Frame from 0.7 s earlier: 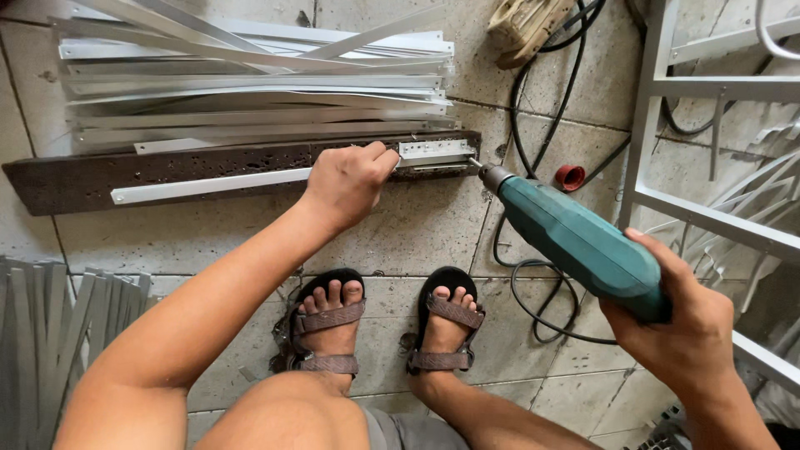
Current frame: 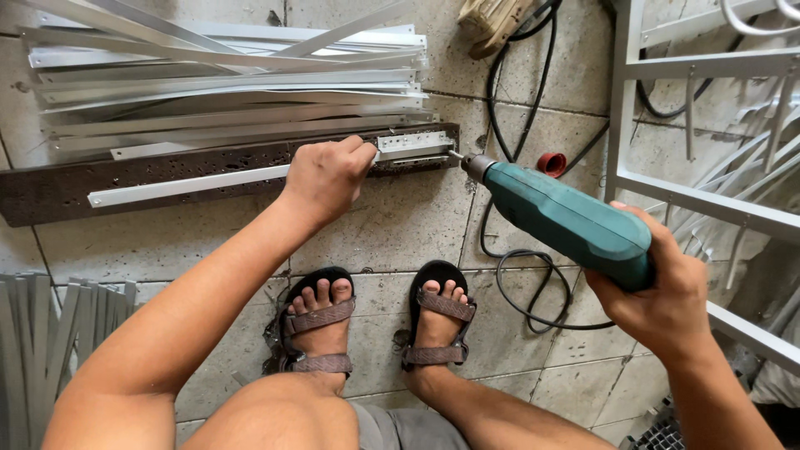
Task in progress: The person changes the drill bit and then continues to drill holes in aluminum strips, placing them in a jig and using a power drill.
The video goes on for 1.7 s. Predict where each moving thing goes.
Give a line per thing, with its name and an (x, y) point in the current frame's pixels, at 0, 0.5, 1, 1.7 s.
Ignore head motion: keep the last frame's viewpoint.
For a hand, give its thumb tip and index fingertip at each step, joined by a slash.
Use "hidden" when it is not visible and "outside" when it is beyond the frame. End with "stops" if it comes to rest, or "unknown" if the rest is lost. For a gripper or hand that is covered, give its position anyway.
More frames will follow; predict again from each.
teal power drill: (565, 222) (552, 222) (521, 219) (526, 220)
right hand: (594, 269)/(622, 210) (582, 279)/(597, 206) (576, 288)/(563, 205) (588, 279)/(564, 202)

